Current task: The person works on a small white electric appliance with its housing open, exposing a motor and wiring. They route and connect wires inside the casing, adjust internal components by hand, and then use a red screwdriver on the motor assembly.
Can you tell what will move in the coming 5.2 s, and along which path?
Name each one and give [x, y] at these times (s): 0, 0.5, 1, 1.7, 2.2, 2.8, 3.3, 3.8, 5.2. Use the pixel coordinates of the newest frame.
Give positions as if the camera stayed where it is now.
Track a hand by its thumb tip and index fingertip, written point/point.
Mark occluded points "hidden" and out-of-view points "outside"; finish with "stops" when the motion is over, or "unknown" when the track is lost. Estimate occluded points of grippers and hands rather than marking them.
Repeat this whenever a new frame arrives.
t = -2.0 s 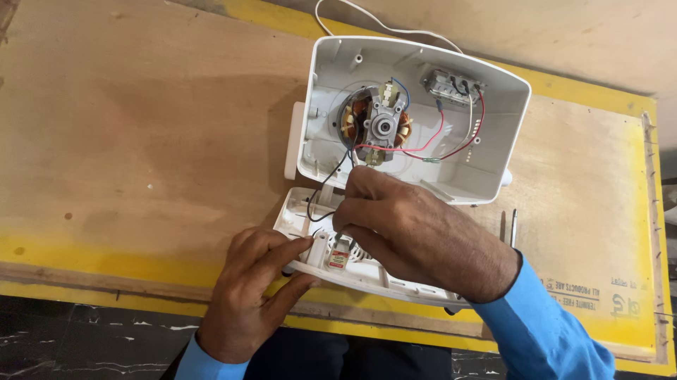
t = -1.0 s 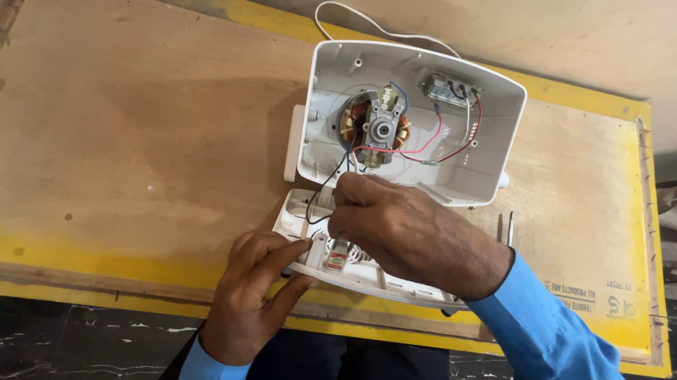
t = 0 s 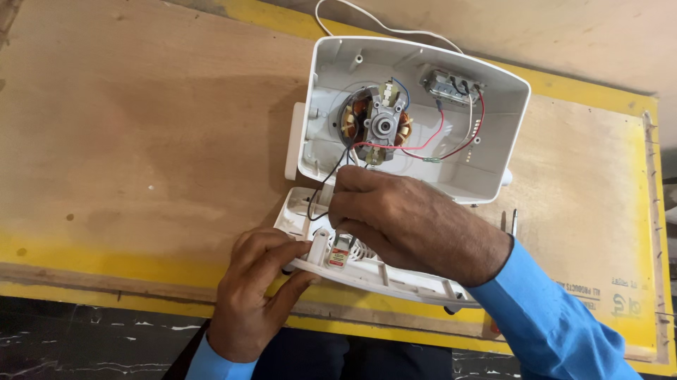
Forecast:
white appliance housing with motor: [413, 120] [413, 120] [413, 120] [413, 120] [413, 120] [401, 133] [406, 136] [416, 148] [428, 152]
white vented base cover: [367, 268] [366, 264] [380, 251] [373, 255] [375, 260] [375, 260] [375, 260] [375, 260] [365, 258]
left hand: [315, 276]/[305, 243] [318, 276]/[307, 245] [303, 277]/[294, 244] [299, 273]/[279, 235] [220, 250]/[248, 208] [287, 170]/[295, 154] [290, 168]/[302, 151] [299, 176]/[307, 161] unknown
right hand: [340, 231]/[343, 224] [342, 234]/[336, 223] [459, 214]/[457, 189] [438, 284]/[460, 251] [465, 266]/[460, 247] [454, 202]/[451, 180] [466, 200]/[456, 185] [477, 213]/[467, 193] [469, 261]/[443, 256]

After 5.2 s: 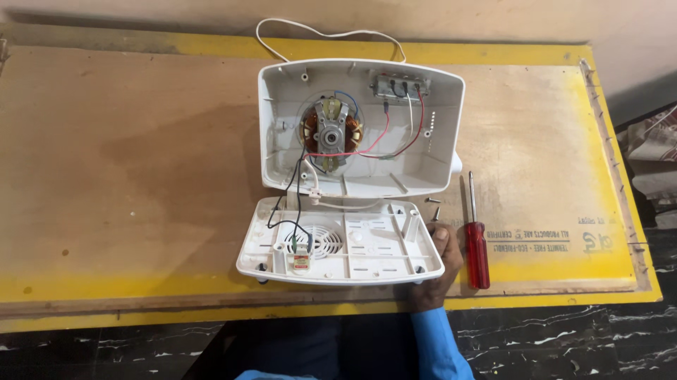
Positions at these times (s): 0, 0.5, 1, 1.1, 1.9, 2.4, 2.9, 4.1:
right hand: [445, 230]/[422, 231] [439, 227]/[421, 232] [438, 227]/[420, 234] [438, 227]/[419, 233] [504, 203]/[483, 197] [423, 111]/[425, 100] [405, 93]/[412, 94] [378, 94]/[389, 87]

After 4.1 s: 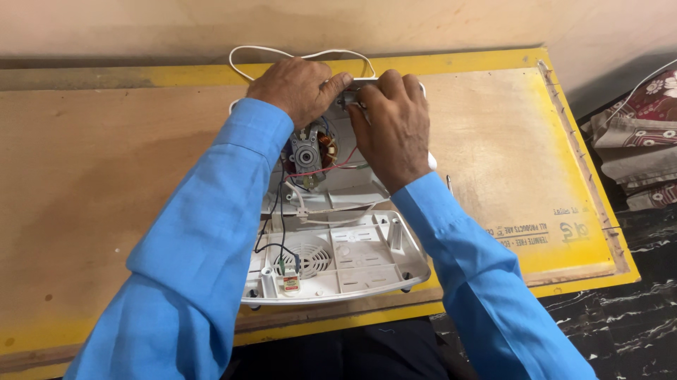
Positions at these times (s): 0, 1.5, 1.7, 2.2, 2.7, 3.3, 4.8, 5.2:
dark red wire: hidden [377, 158] [377, 158] [377, 158] [378, 158] [381, 163] [369, 182] [369, 181]
right hand: [352, 109]/[362, 102] [390, 96]/[384, 93] [388, 96]/[384, 95] [377, 97]/[387, 101] [379, 97]/[390, 105] [382, 131]/[384, 130] [351, 210]/[353, 205] [352, 209]/[351, 205]

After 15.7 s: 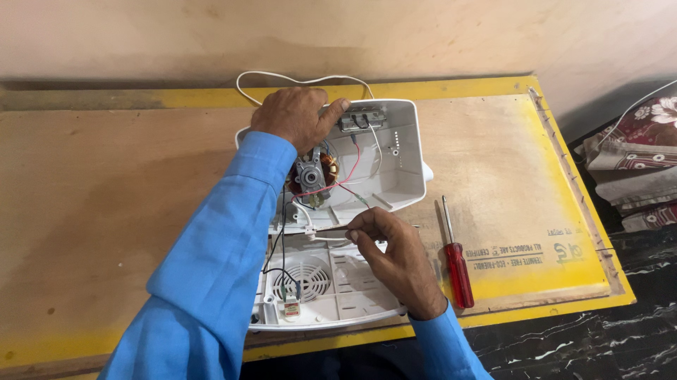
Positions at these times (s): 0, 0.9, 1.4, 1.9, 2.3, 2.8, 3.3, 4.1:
left hand: [347, 103]/[313, 123] [347, 115]/[315, 119] [345, 127]/[315, 117] [340, 127]/[316, 116] [354, 115]/[312, 122] stops
right hand: [354, 237]/[352, 232] [353, 238]/[352, 232] [352, 239]/[350, 232] [352, 239]/[350, 232] [352, 237]/[351, 232] [362, 226]/[361, 219] stops

